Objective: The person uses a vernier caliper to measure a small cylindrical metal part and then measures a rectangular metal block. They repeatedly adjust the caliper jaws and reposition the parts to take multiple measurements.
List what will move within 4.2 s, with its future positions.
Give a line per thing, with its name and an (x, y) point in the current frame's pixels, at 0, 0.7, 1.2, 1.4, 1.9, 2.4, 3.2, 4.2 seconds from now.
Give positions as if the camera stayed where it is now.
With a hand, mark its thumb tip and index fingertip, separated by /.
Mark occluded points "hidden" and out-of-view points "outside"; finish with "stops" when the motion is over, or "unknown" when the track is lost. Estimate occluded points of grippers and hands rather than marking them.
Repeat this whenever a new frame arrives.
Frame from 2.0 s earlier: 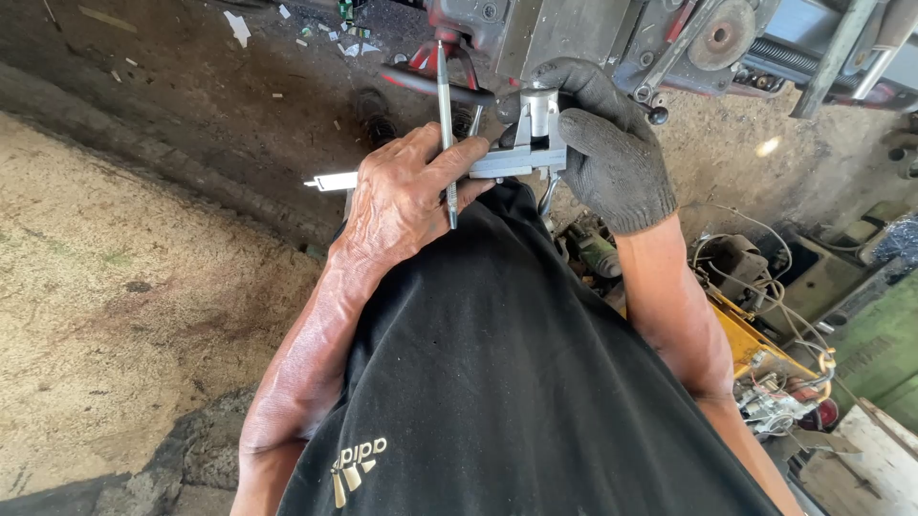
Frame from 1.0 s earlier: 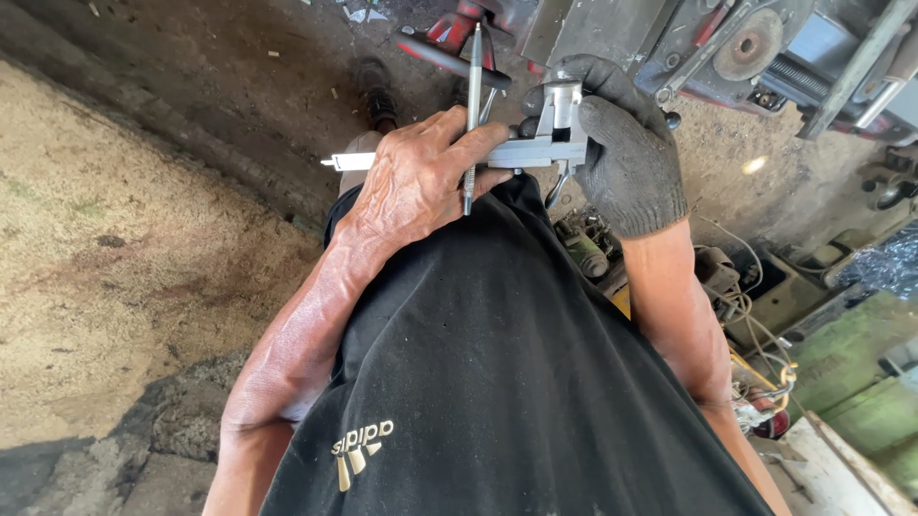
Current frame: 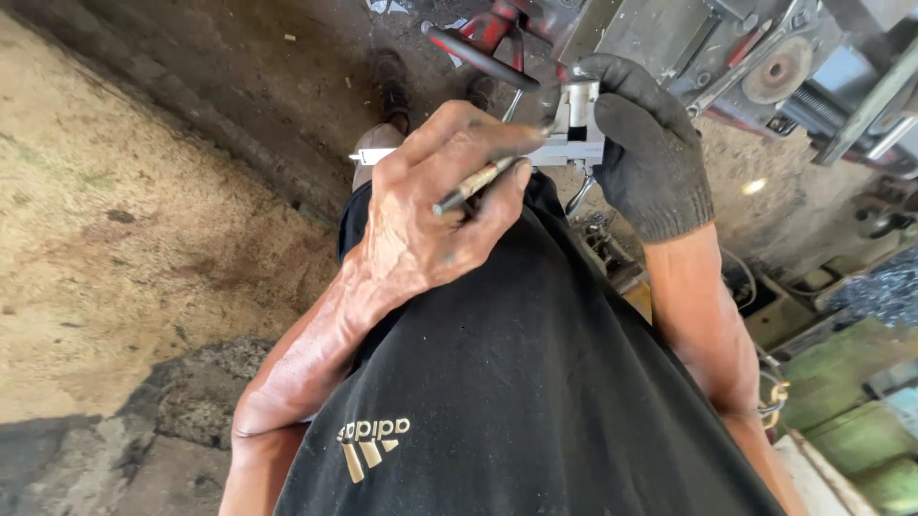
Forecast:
steel vernier caliper: (545, 152) (594, 161) (601, 164) (605, 165) (600, 163) (624, 165) (581, 171) (619, 168)
silver pen-shaped scriber: (488, 173) (588, 133) (614, 135) (619, 137) (627, 58) (631, 101) (634, 78) (645, 104)
small shiny metal cylinder: (579, 103) (605, 111) (613, 114) (615, 108) (634, 104) (644, 107) (615, 123) (637, 110)
left hand: (521, 158)/(538, 137) (610, 134)/(619, 130) (639, 131)/(650, 122) (631, 137)/(627, 144) (647, 88)/(647, 88) (654, 115)/(654, 109) (661, 76)/(656, 81) (673, 108)/(664, 112)
right hand: (598, 103)/(571, 76) (618, 112)/(604, 82) (621, 121)/(605, 87) (625, 118)/(606, 86) (631, 114)/(620, 84) (644, 117)/(614, 89) (629, 123)/(610, 91) (640, 123)/(613, 93)

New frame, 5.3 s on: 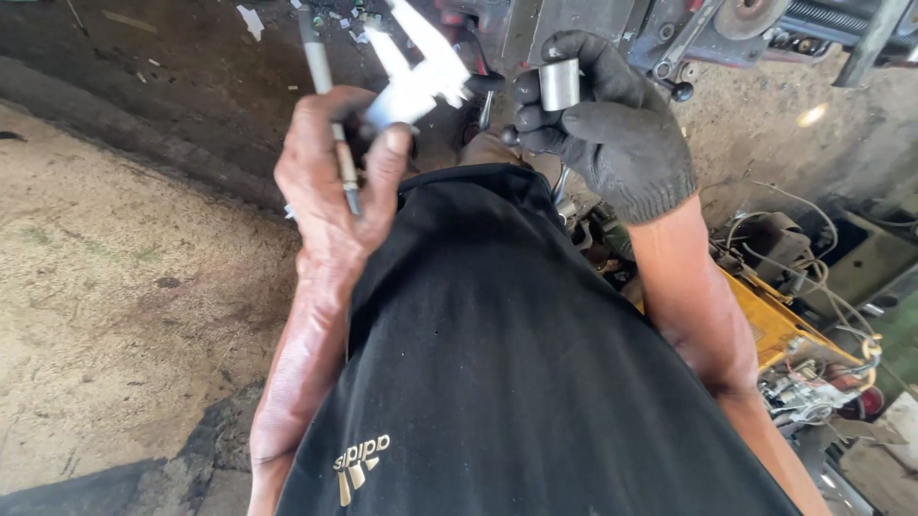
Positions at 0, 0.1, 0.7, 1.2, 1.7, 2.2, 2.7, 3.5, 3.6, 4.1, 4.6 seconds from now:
steel vernier caliper: (394, 105) (370, 104) (371, 126) (392, 138) (432, 163) (470, 164) (443, 160) (460, 160) (452, 161) (471, 156) (472, 162)
silver pen-shaped scriber: (327, 103) (306, 110) (319, 135) (340, 137) (390, 140) (443, 129) (406, 133) (434, 127) (426, 133) (450, 126) (454, 132)
small shiny metal cylinder: (559, 85) (565, 82) (571, 72) (575, 76) (557, 85) (547, 96) (542, 95) (532, 101) (535, 101) (536, 103) (534, 118)
left hand: (397, 135)/(365, 101) (387, 131)/(346, 104) (389, 150)/(348, 127) (406, 162)/(374, 132) (446, 179)/(426, 142) (482, 175)/(468, 139) (455, 171)/(435, 136) (469, 171)/(456, 140) (462, 171)/(453, 141) (480, 165)/(472, 133) (484, 171)/(476, 139)
right hand: (564, 125)/(551, 57) (565, 123)/(560, 56) (570, 113)/(565, 47) (587, 99)/(574, 54) (559, 118)/(558, 63) (552, 130)/(557, 72) (553, 137)/(543, 66) (553, 112)/(533, 74) (549, 115)/(534, 76) (571, 102)/(532, 69) (552, 125)/(524, 84)

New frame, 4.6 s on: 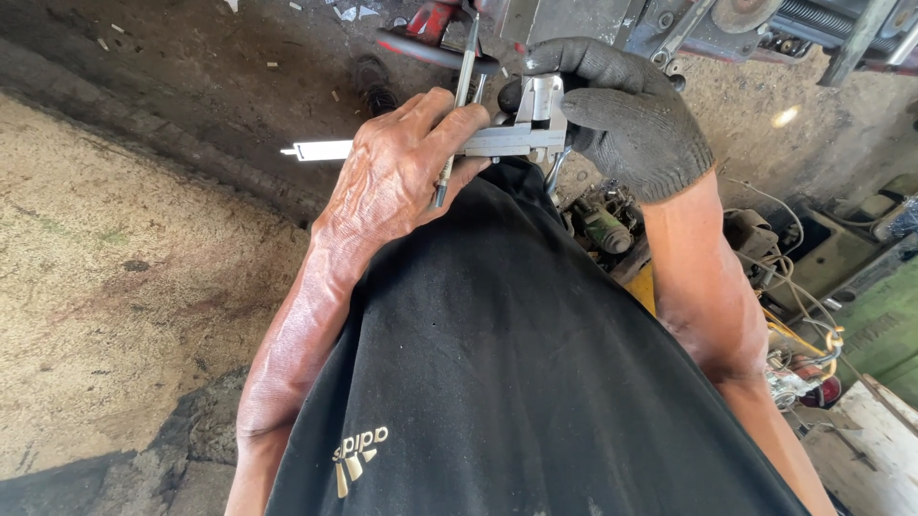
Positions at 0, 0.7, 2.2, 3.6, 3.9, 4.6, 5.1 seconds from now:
silver pen-shaped scriber: (459, 109) (450, 121) (444, 122) (443, 112) stops
small shiny metal cylinder: (542, 97) (533, 109) (526, 104) (527, 89) stops
left hand: (488, 153)/(482, 116) (482, 166)/(470, 132) (476, 162)/(467, 130) (476, 152)/(469, 122) stops
right hand: (562, 105)/(532, 62) (552, 122)/(526, 77) (543, 112)/(520, 76) (547, 90)/(518, 58) (547, 91)/(521, 54) (543, 88)/(518, 55) (539, 88)/(515, 58)

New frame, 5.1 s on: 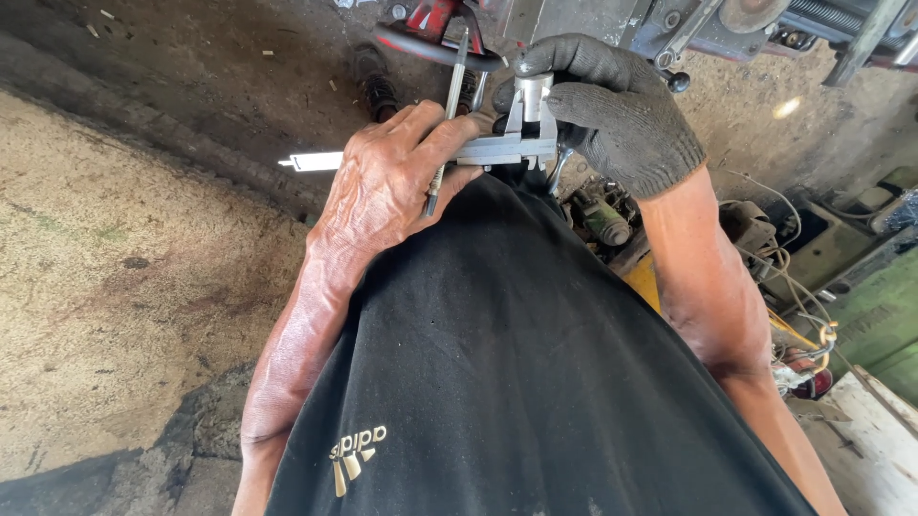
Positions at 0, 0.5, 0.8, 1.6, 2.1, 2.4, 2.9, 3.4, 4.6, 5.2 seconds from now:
steel vernier caliper: (470, 151) (469, 154) (469, 156) (452, 153) (453, 133) (460, 131) (490, 136) (463, 125) (477, 125) (475, 123)
silver pen-shaped scriber: (449, 119) (449, 122) (451, 123) (430, 101) (499, 178) (520, 176) (533, 130) (543, 155) (552, 159) (550, 158)
small shiny metal cylinder: (534, 97) (531, 101) (531, 103) (535, 104) (535, 90) (540, 89) (554, 88) (557, 85) (566, 83) (567, 82)
left hand: (482, 163)/(477, 128) (479, 162)/(471, 132) (476, 165)/(469, 135) (488, 181)/(455, 110) (505, 182)/(514, 172) (526, 176)/(539, 166) (552, 105)/(572, 86) (554, 144)/(570, 126) (552, 142)/(578, 133) (546, 143)/(580, 132)
right hand: (546, 100)/(522, 69) (547, 109)/(525, 70) (546, 109)/(523, 74) (547, 107)/(526, 73) (552, 98)/(528, 58) (553, 94)/(531, 59) (562, 97)/(541, 60) (569, 89)/(544, 60) (581, 87)/(550, 55) (584, 84)/(550, 52)

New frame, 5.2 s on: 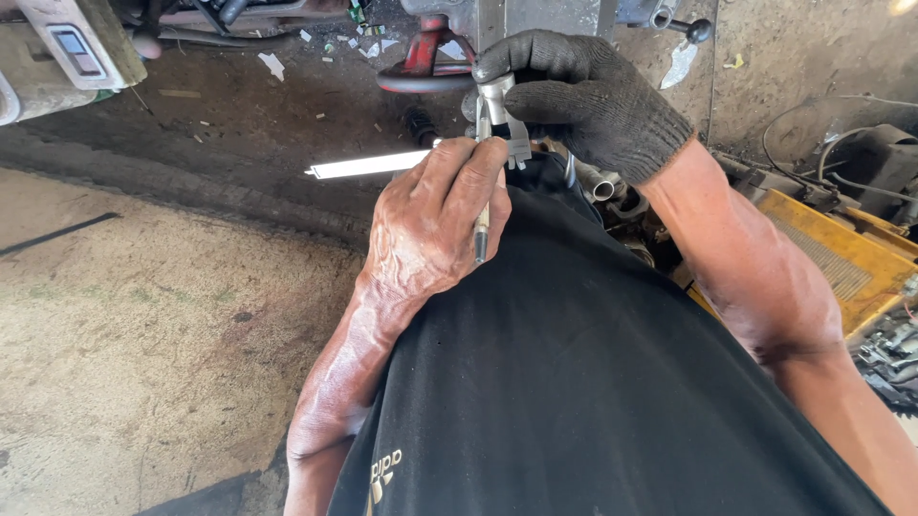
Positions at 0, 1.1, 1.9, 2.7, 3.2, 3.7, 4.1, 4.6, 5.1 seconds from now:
steel vernier caliper: (420, 159) (424, 155) (426, 154) (459, 167) (306, 170) (259, 177) (241, 165) (340, 123) (349, 117)
silver pen-shaped scriber: (482, 178) (487, 178) (489, 175) (429, 143) (275, 185) (246, 205) (240, 235) (295, 214) (292, 204)
small shiny metal cylinder: (496, 97) (498, 93) (496, 93) (510, 86) (502, 71) (414, 102) (366, 114) (364, 125) (385, 107)
left hand: (479, 164)/(498, 148) (480, 161)/(501, 148) (485, 160)/(504, 142) (486, 180)/(463, 137) (320, 182)/(293, 165) (274, 198)/(243, 168) (260, 218)/(249, 200) (346, 217)/(318, 208) (340, 207)/(317, 199)
right hand: (505, 98)/(478, 74) (509, 94)/(481, 71) (507, 95)/(481, 70) (540, 77)/(505, 57) (515, 113)/(497, 43) (419, 142)/(399, 81) (384, 149)/(355, 88) (379, 144)/(355, 71) (408, 131)/(390, 69)

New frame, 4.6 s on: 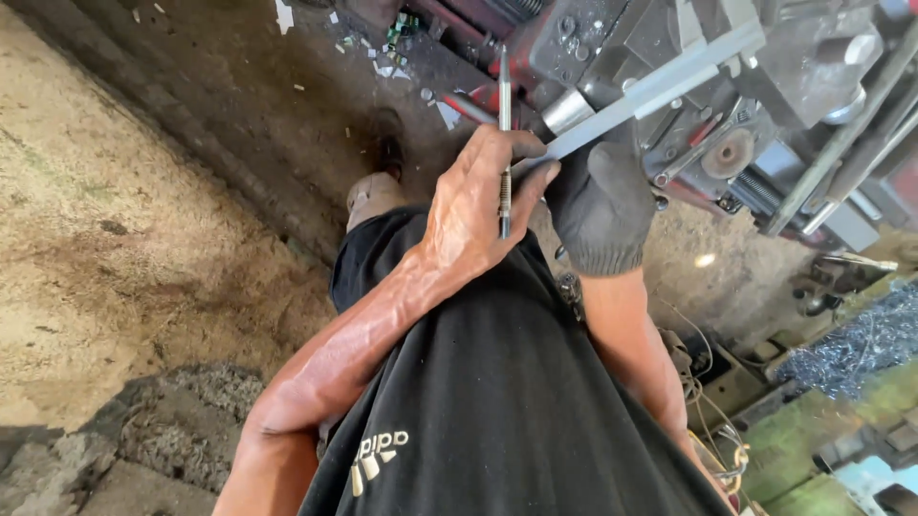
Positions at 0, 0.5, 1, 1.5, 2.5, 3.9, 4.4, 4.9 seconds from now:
steel vernier caliper: (645, 97) (661, 98) (687, 79) (730, 58) (565, 60) (573, 104) stops
silver pen-shaped scriber: (505, 139) (508, 130) (524, 125) (546, 102) (508, 91) (517, 128) (522, 127) (518, 121)
small shiny metal cylinder: (568, 113) (581, 112) (600, 94) (624, 72) (639, 122) (686, 81) (690, 79) (694, 77)
left hand: (552, 167)/(540, 146) (552, 157)/(545, 139) (561, 135)/(559, 121) (583, 111)/(578, 98) (529, 109)/(529, 79) (546, 144)/(536, 133) stops
right hand: (582, 133)/(587, 75) (589, 139)/(608, 91) (599, 124)/(612, 83) (624, 106)/(640, 69) (630, 136)/(643, 108) (673, 94)/(699, 81) (673, 86)/(701, 82) (677, 82)/(698, 85)

